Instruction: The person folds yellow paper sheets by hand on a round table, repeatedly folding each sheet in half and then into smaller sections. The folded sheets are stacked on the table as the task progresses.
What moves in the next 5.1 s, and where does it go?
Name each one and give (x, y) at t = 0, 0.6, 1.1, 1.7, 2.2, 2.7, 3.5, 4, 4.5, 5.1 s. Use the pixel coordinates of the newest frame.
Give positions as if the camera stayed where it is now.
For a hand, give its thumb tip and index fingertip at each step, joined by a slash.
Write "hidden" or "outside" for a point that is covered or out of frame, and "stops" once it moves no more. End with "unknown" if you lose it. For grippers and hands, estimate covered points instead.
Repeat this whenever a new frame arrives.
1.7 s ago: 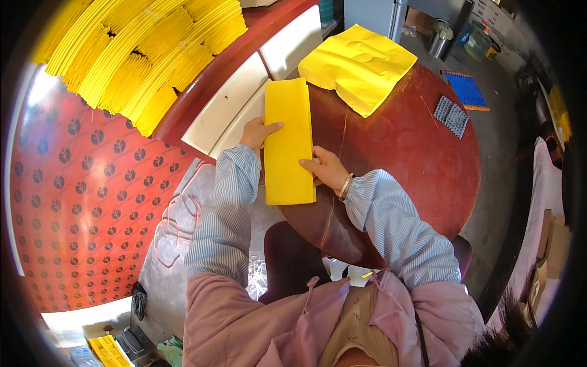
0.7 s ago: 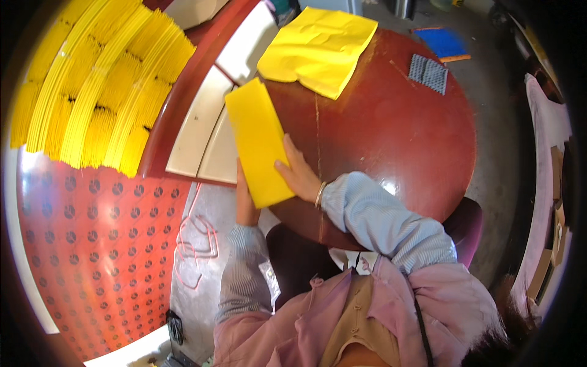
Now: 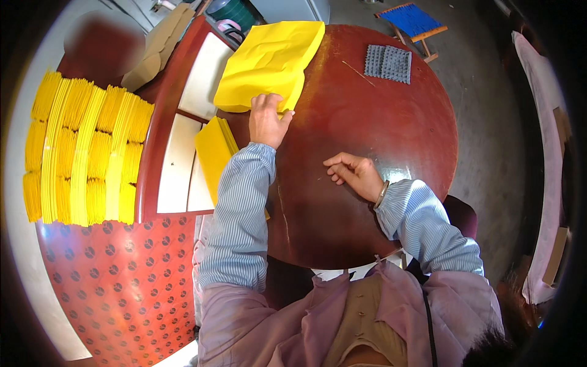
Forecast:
left hand: (287, 112)/(281, 101) (274, 106)/(269, 103) (272, 102)/(269, 102) (230, 184)/(219, 181) (241, 209)/(228, 207) (235, 210)/(226, 206) (239, 211)/(226, 206) (237, 210)/(224, 205) (243, 213)/(227, 209) (286, 111)/(277, 104)
right hand: (335, 167)/(326, 165) (334, 171)/(326, 170) (302, 122)/(294, 118) (274, 199)/(267, 187) (266, 236)/(260, 227) (272, 241)/(265, 232) (262, 239)/(255, 228) (258, 239)/(255, 220) (264, 235)/(260, 207) (323, 161)/(315, 157)

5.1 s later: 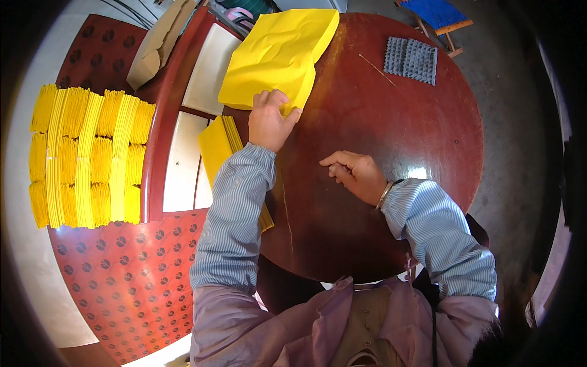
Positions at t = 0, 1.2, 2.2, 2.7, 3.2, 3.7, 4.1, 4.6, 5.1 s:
sheaf of unfolded yellow paper sheets: (278, 58) (273, 62) (264, 57) (401, 184) (403, 220) (404, 238) (388, 244) (380, 183) (379, 179)
left hand: (295, 110)/(285, 103) (284, 100)/(280, 99) (260, 113)/(260, 101) (354, 259)/(364, 249) (344, 273)/(359, 263) (331, 279)/(340, 273) (277, 194)/(282, 189) (303, 142)/(298, 140) (378, 175)/(370, 148)
right hand: (333, 167)/(325, 162) (295, 93)/(294, 106) (319, 16)/(323, 23) (464, 189)/(460, 188) (472, 235)/(485, 197) (485, 226)/(481, 219) (503, 154)/(488, 138) (443, 120)/(442, 112) (381, 179)/(382, 149)

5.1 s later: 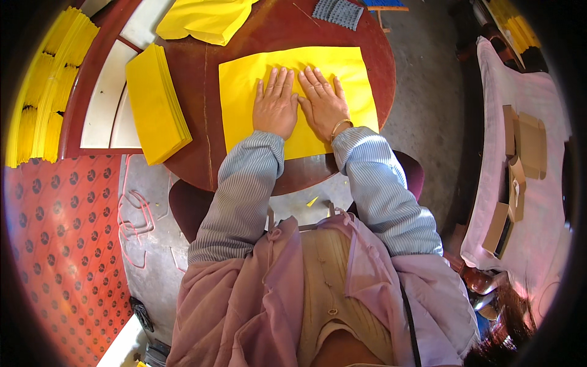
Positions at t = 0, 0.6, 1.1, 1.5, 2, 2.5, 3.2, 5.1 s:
sheaf of unfolded yellow paper sheets: (297, 98) (298, 102) (290, 103) (294, 106) (297, 108) (289, 107) (283, 102) (281, 99)
left hand: (296, 95)/(290, 72) (286, 98)/(266, 67) (274, 94)/(264, 62) (272, 96)/(266, 64) (277, 85)/(280, 59) (302, 152)/(312, 146) (304, 164)/(309, 155) (302, 157)/(304, 149)
right hand: (299, 99)/(301, 74) (330, 95)/(344, 71) (346, 57)/(350, 36) (348, 20)/(349, 13) (359, 151)/(363, 146) (340, 171)/(336, 162) (328, 164)/(328, 158) (326, 159)/(327, 156)

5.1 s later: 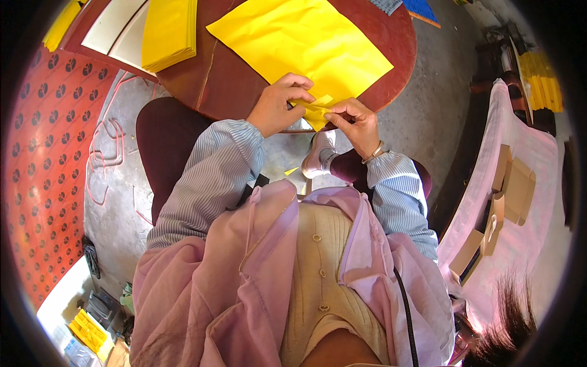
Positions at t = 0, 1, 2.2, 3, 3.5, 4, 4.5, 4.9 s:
left hand: (304, 106)/(308, 98) (308, 101)/(306, 94) (306, 100)/(305, 94) (301, 110)/(310, 99) (311, 110)/(312, 100) (312, 117)/(313, 110) (316, 107)/(310, 101) (316, 104)/(310, 99)
right hand: (328, 116)/(330, 113) (325, 114)/(332, 111) (329, 117)/(332, 112) (330, 116)/(332, 112) (337, 98)/(341, 95) (389, 10)/(395, 9) (340, 133)/(342, 123) (331, 123)/(331, 116)

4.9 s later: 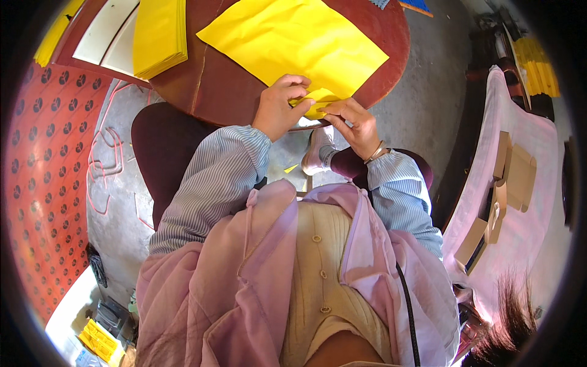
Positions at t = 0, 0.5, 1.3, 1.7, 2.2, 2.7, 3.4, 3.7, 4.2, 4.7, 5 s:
left hand: (311, 101)/(305, 97) (304, 108)/(306, 98) (304, 105)/(305, 95) (309, 99)/(304, 93) (306, 107)/(308, 96) (305, 101)/(305, 94) (305, 100)/(305, 94) (301, 110)/(311, 98) (309, 102)/(305, 96) (306, 100)/(304, 93) (306, 110)/(312, 98)

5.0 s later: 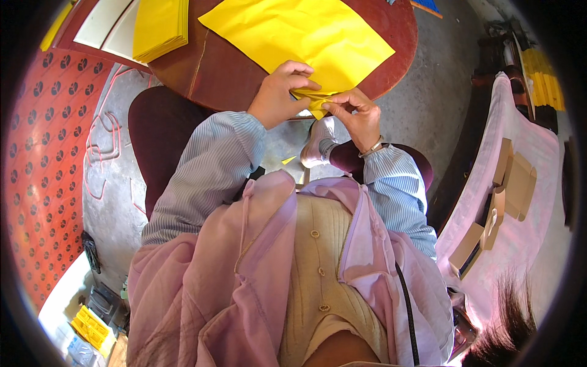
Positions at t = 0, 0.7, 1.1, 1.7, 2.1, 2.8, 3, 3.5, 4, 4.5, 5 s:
left hand: (307, 100)/(314, 88) (305, 109)/(317, 97) (308, 98)/(305, 90) (305, 90)/(303, 82) (302, 98)/(305, 87) (306, 88)/(305, 78) (307, 87)/(305, 78) (298, 96)/(306, 81) (304, 101)/(307, 83) (305, 90)/(303, 84) (303, 95)/(304, 83)
right hand: (327, 106)/(330, 101) outside (382, 47)/(383, 50) (323, 112)/(320, 104) (322, 107)/(324, 104) (322, 117)/(319, 104) (323, 119)/(320, 108) (323, 108)/(325, 102) (322, 102)/(326, 96) (320, 112)/(318, 105) (320, 105)/(322, 101)

